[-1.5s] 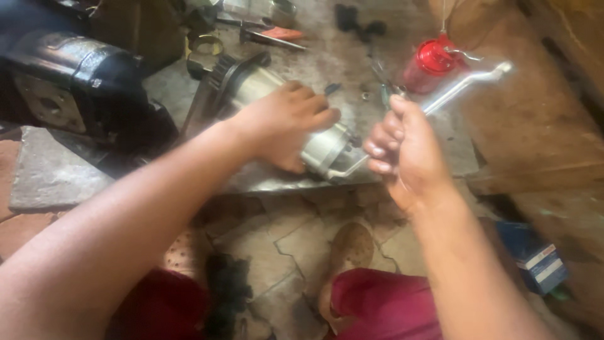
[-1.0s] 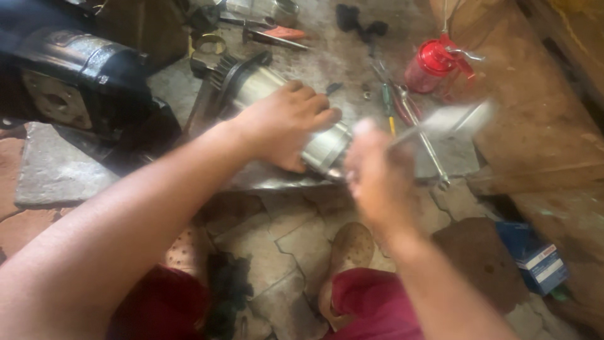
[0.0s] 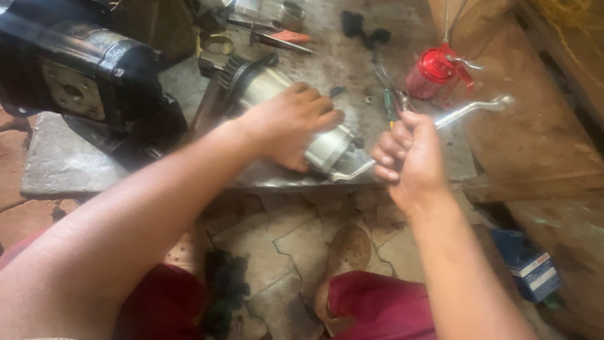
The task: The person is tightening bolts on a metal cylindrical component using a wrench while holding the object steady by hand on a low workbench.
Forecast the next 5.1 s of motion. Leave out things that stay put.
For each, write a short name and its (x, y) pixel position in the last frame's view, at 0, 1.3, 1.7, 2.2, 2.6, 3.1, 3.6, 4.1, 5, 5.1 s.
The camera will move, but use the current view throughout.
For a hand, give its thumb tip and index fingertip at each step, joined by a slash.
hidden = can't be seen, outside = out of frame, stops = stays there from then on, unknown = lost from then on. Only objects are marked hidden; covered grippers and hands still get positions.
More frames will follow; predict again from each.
long silver offset ring wrench: (422, 130) (304, 234) (304, 239) (448, 173) (439, 129) (426, 122) (409, 132) (309, 246) (381, 245) (436, 203)
right hand: (408, 113)/(413, 146) (298, 241)/(297, 236) (300, 257)/(301, 255) (413, 159)/(412, 184) (421, 106)/(419, 136) (416, 98)/(419, 124) (409, 102)/(410, 125) (282, 236)/(293, 241) (347, 199)/(348, 205) (374, 174)/(360, 188)

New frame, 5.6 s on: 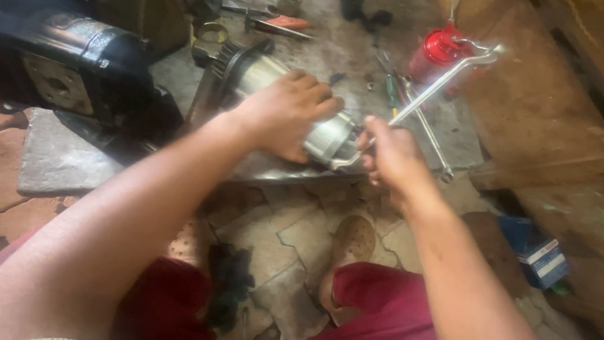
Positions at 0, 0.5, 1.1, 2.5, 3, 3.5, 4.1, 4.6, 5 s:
long silver offset ring wrench: (416, 104) (312, 247) (434, 120) (305, 237) (435, 179) (422, 112) (325, 236) (427, 115) (403, 125)
left hand: (304, 157)/(338, 103) (309, 163)/(339, 105) (305, 155)/(338, 103) (320, 164)/(338, 102) (307, 155)/(341, 102) (305, 155)/(340, 103) (311, 158)/(344, 101) (306, 156)/(340, 103) (306, 155)/(339, 102)
right hand: (372, 119)/(362, 147) (313, 210)/(326, 201) (391, 134)/(376, 151) (329, 210)/(324, 188) (367, 177)/(368, 185) (378, 134)/(366, 153) (325, 198)/(338, 189) (383, 136)/(368, 155) (378, 130)/(367, 150)

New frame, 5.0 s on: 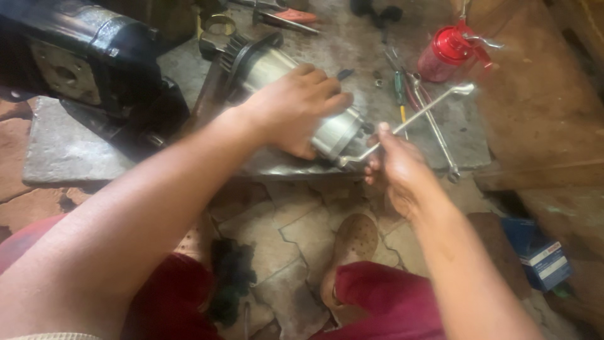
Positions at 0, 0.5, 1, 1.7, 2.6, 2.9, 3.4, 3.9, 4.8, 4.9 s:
long silver offset ring wrench: (409, 123) (336, 236) (438, 113) (425, 103) (312, 228) (328, 239) (453, 141) (421, 101) (439, 104) (423, 102)
right hand: (383, 127)/(372, 147) (331, 192)/(342, 183) (391, 131)/(375, 152) (381, 122)/(366, 143) (332, 197)/(334, 184) (330, 204)/(343, 195) (376, 152)/(368, 165) (378, 114)/(364, 139) (390, 127)/(376, 148) (387, 120)/(372, 142)

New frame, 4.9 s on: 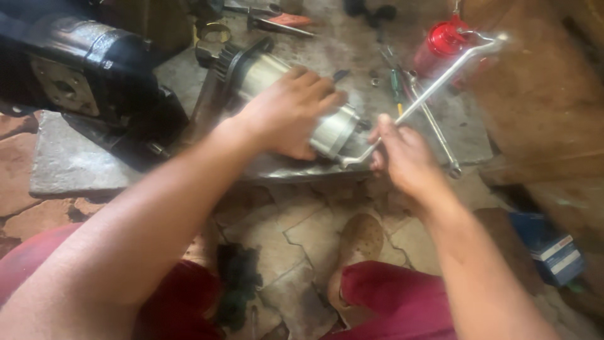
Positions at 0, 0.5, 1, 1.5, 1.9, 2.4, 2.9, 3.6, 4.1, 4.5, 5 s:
long silver offset ring wrench: (421, 99) (414, 104) (411, 196) (419, 102) (406, 165) (425, 171) (415, 101) (406, 105) (416, 96) (333, 244) (433, 105)
right hand: (385, 119)/(372, 141) (383, 117)/(368, 140) (356, 176)/(368, 170) (387, 118)/(372, 140) (351, 153)/(355, 158) (373, 166)/(372, 168) (384, 116)/(369, 142) (383, 113)/(371, 134) (380, 108)/(371, 137) (324, 217)/(338, 208) (390, 122)/(377, 145)

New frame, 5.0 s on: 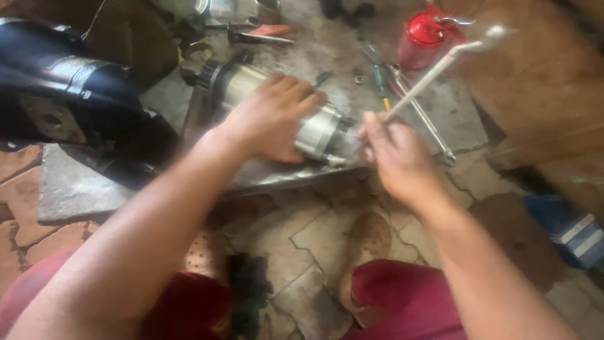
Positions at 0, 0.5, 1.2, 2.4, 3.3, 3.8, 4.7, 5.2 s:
long silver offset ring wrench: (413, 93) (402, 87) (409, 91) (362, 145) (336, 246) (398, 88) (310, 239) (389, 163)
right hand: (372, 116)/(365, 140) (360, 106)/(355, 130) (374, 115)/(365, 137) (332, 155)/(345, 149) (325, 221)/(338, 206) (380, 94)/(368, 120) (300, 226)/(313, 219) (367, 144)/(365, 158)

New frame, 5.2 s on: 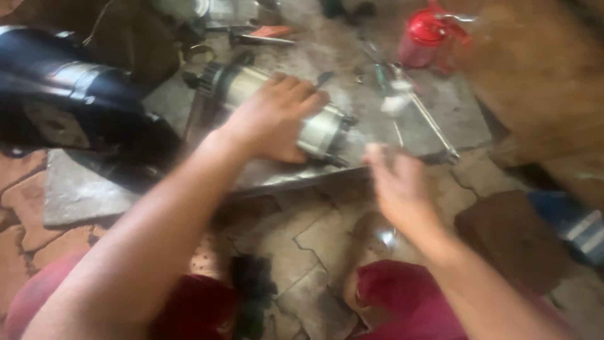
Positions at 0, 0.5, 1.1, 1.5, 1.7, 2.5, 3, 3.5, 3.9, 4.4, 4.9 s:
long silver offset ring wrench: (393, 165) (359, 179) (406, 136) (400, 108) (396, 104) (326, 149) (317, 249) (405, 110) (408, 105) (389, 108) (385, 110)
right hand: (371, 147)/(369, 161) (343, 156)/(338, 177) (417, 105)/(388, 127) (432, 68)/(404, 86) (431, 65)/(402, 82) (305, 143)/(301, 151) (273, 270)/(297, 263) (465, 40)/(421, 84) (468, 40)/(425, 71) (417, 62)/(409, 66) (412, 67)/(402, 69)

